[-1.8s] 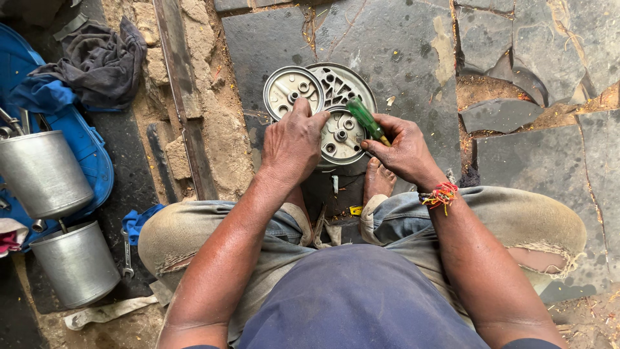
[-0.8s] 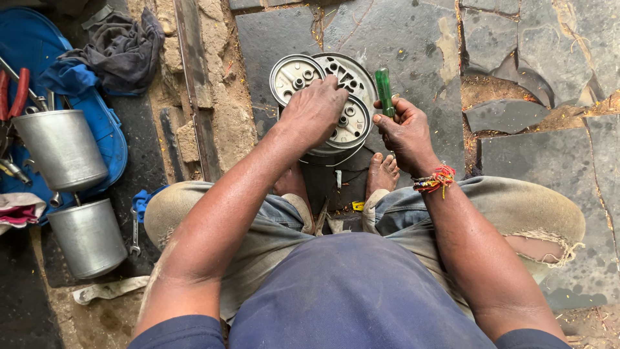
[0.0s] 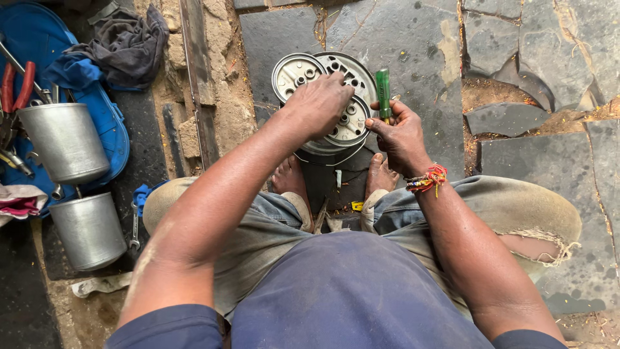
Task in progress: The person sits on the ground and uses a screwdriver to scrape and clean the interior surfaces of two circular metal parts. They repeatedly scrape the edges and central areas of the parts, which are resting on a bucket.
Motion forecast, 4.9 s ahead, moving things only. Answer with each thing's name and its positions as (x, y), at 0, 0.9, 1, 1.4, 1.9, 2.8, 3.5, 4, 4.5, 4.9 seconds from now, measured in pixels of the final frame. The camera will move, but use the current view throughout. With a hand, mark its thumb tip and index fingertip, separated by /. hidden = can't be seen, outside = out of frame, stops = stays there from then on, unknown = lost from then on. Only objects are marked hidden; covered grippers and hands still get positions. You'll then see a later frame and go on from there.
green-handled screwdriver: (386, 109) (409, 97) (386, 103) (414, 72) (428, 65) (378, 45) (369, 44) (353, 71) (356, 55) (350, 71)
metal twin-circle filter head: (324, 95) (318, 98) (319, 96) (313, 96) (315, 92) (308, 91) (314, 96) stops
black rubber O-ring: (344, 118) (341, 119) (341, 116) (339, 110) stops
left hand: (340, 102)/(338, 102) (307, 108)/(345, 96) (309, 111)/(345, 93) (318, 129)/(338, 88) (305, 99)/(338, 85) (306, 124)/(289, 126) (323, 113)/(325, 123) stops
right hand: (368, 121)/(372, 106) (403, 100)/(396, 110) (390, 108)/(386, 116) (417, 75)/(403, 82) (407, 87)/(411, 68) (346, 67)/(347, 57) (338, 69)/(341, 62) (326, 88)/(324, 80) (326, 78)/(327, 71) (323, 88)/(321, 81)

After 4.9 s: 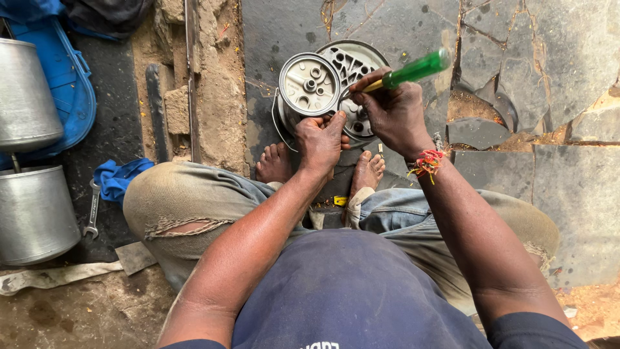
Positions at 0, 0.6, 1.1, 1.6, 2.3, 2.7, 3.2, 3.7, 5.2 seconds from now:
green-handled screwdriver: (392, 80) (395, 79) (415, 56) (419, 56) (418, 61) (419, 65) (422, 72) (426, 81) (459, 77)
left hand: (344, 112)/(344, 122) (346, 111)/(346, 122) (346, 113)/(343, 122) (352, 80)/(353, 84) (346, 85)/(342, 85) (356, 91)/(350, 85) (337, 117)/(347, 100) (343, 109)/(346, 98) (342, 126)/(344, 92)
right hand: (358, 91)/(359, 83) (360, 93)/(361, 86) (378, 71)/(383, 66) (383, 72)/(388, 67) (388, 80)/(391, 77) (389, 85)/(393, 82) (392, 91)/(396, 87) (396, 99)/(400, 96) (420, 84)/(421, 83)

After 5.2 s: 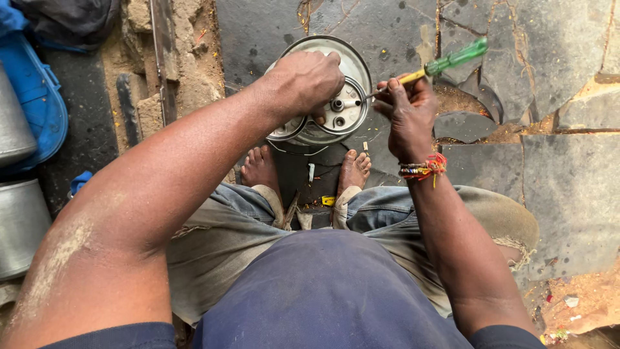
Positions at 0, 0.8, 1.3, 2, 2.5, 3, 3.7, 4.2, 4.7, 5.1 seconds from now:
green-handled screwdriver: (431, 70) (392, 63) (392, 62) (389, 65) (397, 70) (396, 75) (396, 81) (392, 86) (389, 91) (381, 94)
left hand: (317, 124)/(318, 91) (312, 122)/(321, 91) (307, 114)/(334, 90) (310, 115)/(327, 94) (310, 113)/(324, 95) (309, 111)/(323, 93) (312, 108)/(321, 93) stops
right hand: (393, 79)/(395, 78) (364, 76)/(365, 73) (362, 78)/(365, 74) (365, 76)/(363, 72) (373, 88)/(373, 86) (372, 95)/(373, 93) (369, 103)/(369, 99) (363, 108)/(364, 104) (359, 111)/(361, 108) (352, 115)/(352, 110)

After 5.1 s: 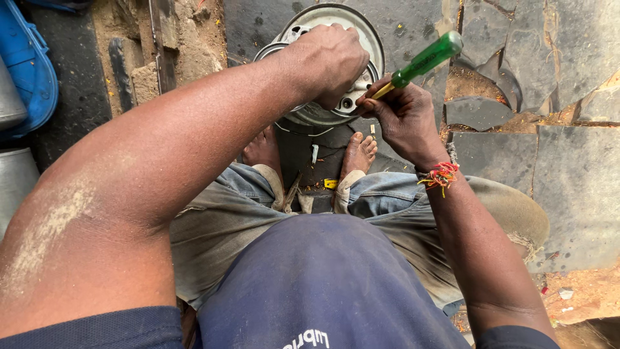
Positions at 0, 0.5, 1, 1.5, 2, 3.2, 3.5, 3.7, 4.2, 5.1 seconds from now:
green-handled screwdriver: (401, 79) (425, 82) (391, 83) (381, 91) (399, 80) (370, 84) (408, 44) (420, 42) (427, 17) outside
metal twin-circle filter head: (317, 72) (316, 71) (315, 73) (315, 71) (311, 72) (310, 70) (311, 64) (321, 60) stops
black rubber O-ring: (349, 87) (348, 87) (348, 88) (349, 88) (344, 89) (343, 86) (345, 74) (354, 65) (392, 52) (435, 64)
left hand: (326, 91)/(334, 72) (328, 88)/(337, 72) (330, 96)/(338, 71) (326, 100)/(340, 70) (329, 101)/(337, 70) (333, 98)/(352, 53) (355, 67)/(360, 40) (362, 46)/(361, 36) (381, 42)/(384, 58) (433, 108)/(400, 119)
right hand: (366, 99)/(367, 94) (384, 98)/(385, 90) (359, 102)/(358, 97) (357, 106)/(350, 103) (367, 102)/(365, 97) (370, 104)/(362, 104) (373, 82)/(377, 60) (382, 78)/(388, 45) (390, 49)/(406, 32) outside/(459, 11)

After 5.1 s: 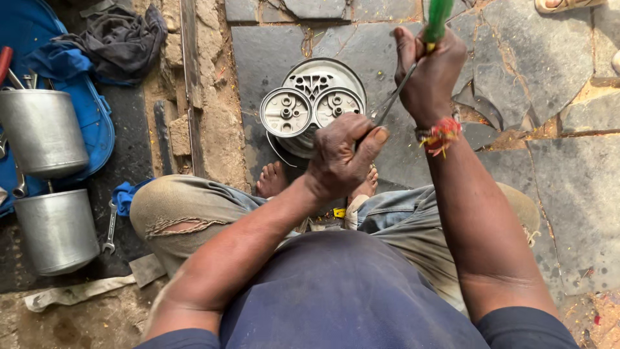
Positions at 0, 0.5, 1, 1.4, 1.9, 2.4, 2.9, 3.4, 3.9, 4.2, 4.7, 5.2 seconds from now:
green-handled screwdriver: (432, 37) (365, 91) (368, 89) (387, 85) (384, 90) stops
metal twin-circle filter head: (312, 105) (312, 105) (312, 105) (312, 105) (320, 106) (319, 106) (320, 107) (321, 109) stops
black rubber O-ring: (395, 96) (374, 103) (350, 140) (348, 114) (348, 113) (346, 114) (348, 115) stops
left hand: (388, 127)/(370, 140) (369, 118)/(358, 132) (344, 124)/(348, 138) (334, 100)/(325, 92) (334, 92)/(326, 94) (334, 95)/(332, 96) (326, 97)/(323, 88) (328, 100)/(319, 79) (332, 102)/(329, 94) (326, 103)/(338, 102) (317, 100)/(339, 100) (330, 102)/(337, 104)
right hand: (399, 29)/(411, 55) (359, 80)/(381, 87) (354, 112)/(371, 112) (371, 107)/(374, 104) (370, 108)/(371, 105) (367, 110)/(369, 103) (371, 102)/(373, 101) (369, 104)/(370, 102) stops

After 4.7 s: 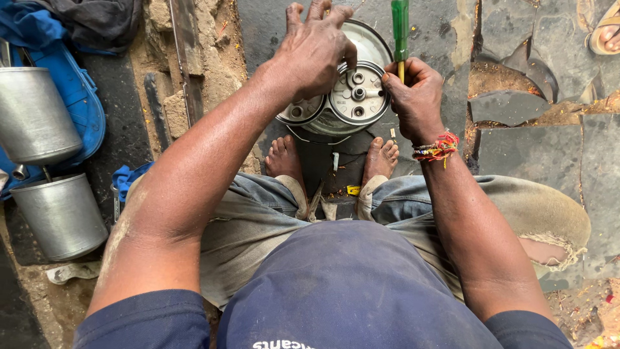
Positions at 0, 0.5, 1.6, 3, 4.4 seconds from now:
green-handled screwdriver: (401, 56) (401, 57) (470, 40) (445, 49) (423, 29)
left hand: (323, 69)/(350, 69) (338, 72)/(347, 74) (336, 107)/(364, 83) (344, 109)/(371, 81) (346, 100)/(368, 79)
right hand: (384, 75)/(385, 73) (384, 76)/(386, 75) (447, 53)/(443, 51) (413, 70)/(419, 56) (402, 59)/(400, 50)

